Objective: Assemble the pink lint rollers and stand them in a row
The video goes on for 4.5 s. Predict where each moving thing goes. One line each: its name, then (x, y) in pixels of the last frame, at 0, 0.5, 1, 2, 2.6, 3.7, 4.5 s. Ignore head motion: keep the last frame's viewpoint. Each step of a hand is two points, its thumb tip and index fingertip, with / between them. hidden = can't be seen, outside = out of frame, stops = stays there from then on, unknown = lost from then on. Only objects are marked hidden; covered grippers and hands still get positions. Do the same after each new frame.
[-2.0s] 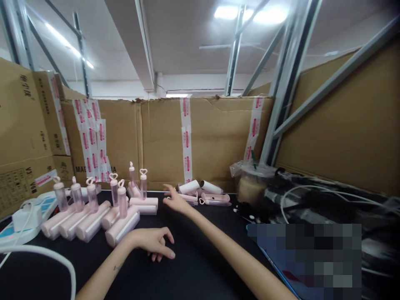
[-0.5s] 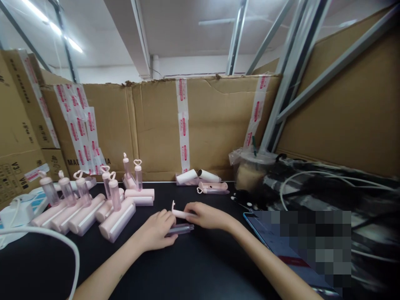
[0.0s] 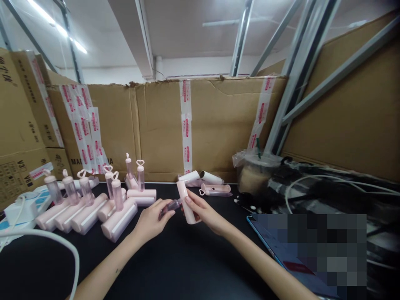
pink roller frame: (186, 203) (185, 204) (186, 206) (174, 230) (168, 232) (174, 232) (174, 232)
clear handle with heart loop: (170, 208) (166, 210) (171, 220) (146, 249) (137, 251) (148, 243) (148, 243)
white adhesive roll: (190, 178) (190, 178) (190, 178) (188, 178) (180, 192) (169, 204) (166, 200)
translucent roller cover: (193, 183) (193, 183) (193, 183) (189, 184) (185, 199) (193, 213) (189, 214)
round pink end cap: hidden hidden hidden hidden hidden (189, 199) (170, 184)
left hand: (172, 211)/(174, 204) (171, 213)/(173, 201) (178, 214)/(180, 222) (167, 224)/(163, 228) (160, 228)/(157, 231) (170, 212)/(167, 198) (171, 205)/(168, 194)
right hand: (185, 197)/(179, 186) (183, 198)/(176, 194) (185, 206)/(176, 198) (190, 180)/(190, 175) (183, 196)/(183, 190) (188, 199)/(189, 198) (186, 191)/(179, 187)

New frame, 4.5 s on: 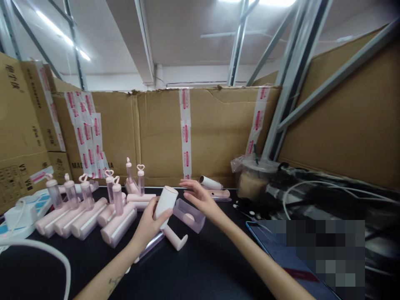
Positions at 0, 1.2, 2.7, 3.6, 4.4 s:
pink roller frame: (174, 238) (174, 238) (173, 231) (168, 220) (168, 223)
clear handle with heart loop: (149, 246) (149, 246) (158, 264) (164, 253) (165, 259)
white adhesive roll: (166, 205) (161, 201) (176, 201) (169, 206) (169, 210)
round pink end cap: (170, 189) (142, 197) hidden hidden hidden
round pink end cap: (189, 219) (179, 205) hidden hidden hidden
left hand: (170, 210)/(168, 199) (159, 202)/(158, 189) (161, 209)/(161, 204) (159, 200)/(160, 196) (160, 200)/(161, 198)
right hand: (185, 197)/(179, 192) (178, 204)/(175, 192) (188, 193)/(184, 195) (179, 205)/(175, 193) (181, 202)/(186, 214)

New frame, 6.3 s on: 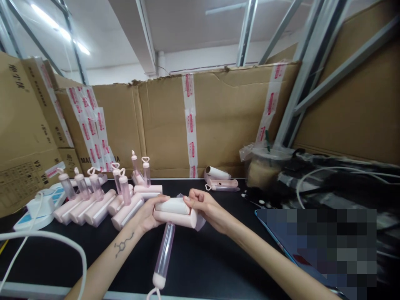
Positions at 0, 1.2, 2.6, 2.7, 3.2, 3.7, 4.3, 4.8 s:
pink roller frame: (175, 218) (173, 207) (181, 211) (181, 211) (174, 179) (169, 177) stops
clear handle with heart loop: (164, 254) (174, 246) (184, 190) (183, 189) (174, 164) (168, 163) stops
white adhesive roll: (173, 207) (172, 195) (183, 220) (183, 220) (174, 184) (169, 183) stops
translucent roller cover: (200, 223) hidden (184, 225) (184, 225) (174, 188) (169, 186) stops
pink roller frame: (223, 183) (223, 183) (223, 183) (223, 183) (223, 183) (223, 183) (207, 187) (172, 223)
clear handle with heart loop: (222, 188) (222, 188) (222, 188) (222, 188) (222, 188) (222, 188) (216, 195) (190, 239)
white adhesive roll: (218, 173) (218, 173) (218, 173) (218, 173) (218, 173) (216, 172) (208, 177) (182, 204)
translucent roller cover: (216, 178) (216, 178) (216, 178) (216, 178) (216, 178) (214, 178) (207, 183) (180, 213)
left hand: (167, 198)/(167, 198) (161, 185)/(175, 191) (182, 228)/(173, 208) (183, 227)/(173, 207) (179, 219)/(168, 202) (177, 219)/(169, 204) (178, 222)/(172, 206) (184, 224)/(172, 206)
right hand: (183, 199)/(196, 203) (185, 222)/(170, 219) (183, 203)/(182, 204) (184, 211)/(181, 203) (177, 181)/(177, 175) (210, 170)/(211, 166) (209, 182)/(210, 174) (185, 216)/(184, 197)

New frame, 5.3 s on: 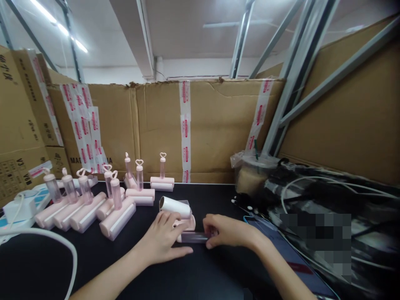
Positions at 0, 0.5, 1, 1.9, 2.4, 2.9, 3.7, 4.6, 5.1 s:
pink roller frame: (185, 224) (169, 227) (182, 215) (182, 211) (188, 219) (181, 238) stops
clear handle with heart loop: (194, 238) (157, 198) (166, 214) (170, 219) (163, 233) (156, 264) (162, 266) stops
white adhesive roll: (175, 208) (175, 208) (175, 208) (175, 208) (175, 208) (178, 202) (161, 203) (160, 204) (165, 201)
translucent roller cover: (178, 212) (178, 212) (178, 212) (178, 212) (178, 212) (181, 211) (188, 211) (183, 217) (183, 217)
left hand: (189, 249)/(189, 226) (157, 203)/(155, 198) (169, 216)/(165, 213) (172, 223)/(171, 217) (175, 226)/(172, 231) (172, 249)/(157, 252) (158, 197)/(154, 195) (156, 198)/(156, 199) (156, 199)/(158, 200)
right hand: (207, 245)/(208, 236) (177, 236)/(177, 232) (188, 209)/(187, 201) (183, 218)/(177, 206) (194, 191)/(186, 190) (177, 209)/(176, 197) (177, 204)/(174, 202) (183, 182)/(180, 191) (178, 186)/(174, 188)

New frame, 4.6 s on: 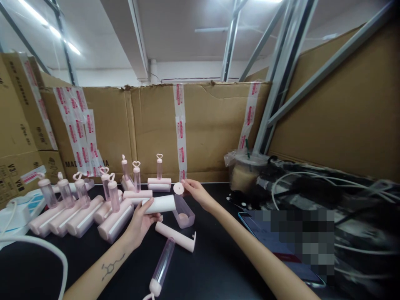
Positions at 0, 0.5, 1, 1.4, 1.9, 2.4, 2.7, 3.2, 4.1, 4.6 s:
pink roller frame: (176, 237) (176, 237) (176, 237) (176, 237) (176, 237) (176, 237) (176, 237) (169, 226) (171, 231) (161, 219)
clear handle with heart loop: (162, 267) (162, 267) (162, 267) (162, 267) (162, 267) (162, 267) (162, 267) (152, 254) (159, 265) (157, 256)
white adhesive roll: (159, 205) (163, 202) (161, 205) (155, 205) (155, 218) (152, 218) (163, 210) (184, 190) (170, 217) (160, 206)
round pink end cap: (179, 189) (177, 196) (177, 204) (164, 220) (148, 237) (146, 238) (162, 230) hidden hidden hidden
round pink end cap: (183, 219) (183, 219) (183, 219) (183, 219) (162, 195) (160, 198) (165, 190) hidden hidden hidden
left hand: (154, 199)/(154, 201) (154, 200)/(156, 201) (156, 201)/(153, 198) (147, 192)/(149, 190) (156, 197)/(164, 206) (156, 199)/(161, 203) (155, 198)/(162, 197) (164, 209)/(161, 206) (163, 207)/(165, 204) (154, 197)/(157, 199)
right hand: (180, 182)/(178, 192) (175, 186)/(172, 188) (175, 200)/(166, 195) (182, 218)/(182, 214) (170, 196)/(162, 189) (164, 204)/(157, 194) (163, 199)/(164, 187) (181, 186)/(178, 182) (170, 199)/(171, 205) (173, 197)/(173, 212)

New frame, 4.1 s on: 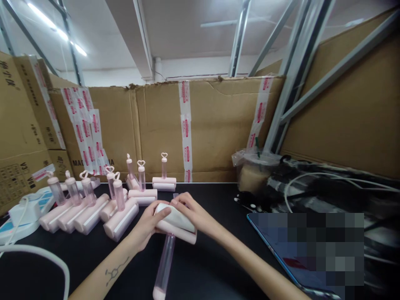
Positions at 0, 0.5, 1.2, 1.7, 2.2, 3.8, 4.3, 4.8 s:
pink roller frame: (176, 232) (166, 219) (162, 221) (160, 212) (159, 212) (180, 216) (182, 222) (187, 184)
clear handle with heart loop: (164, 267) (162, 256) (155, 256) (161, 246) (171, 248) (185, 197) (183, 202) (189, 173)
white adhesive roll: (175, 217) (165, 206) (163, 208) (160, 202) (163, 200) (182, 225) (182, 233) (186, 189)
translucent roller cover: (177, 197) (177, 197) (177, 197) (177, 197) (177, 197) hidden (182, 237) (186, 192)
left hand: (168, 207)/(170, 204) (159, 197)/(161, 198) (158, 201)/(155, 199) (157, 200)/(152, 196) (156, 194)/(162, 194) unknown
right hand: (175, 199)/(176, 205) (178, 197)/(179, 212) (177, 200)/(187, 213) (171, 205)/(169, 194) (178, 218)/(164, 206) (185, 214)/(182, 217) (191, 235)/(183, 213) (193, 191)/(189, 179)

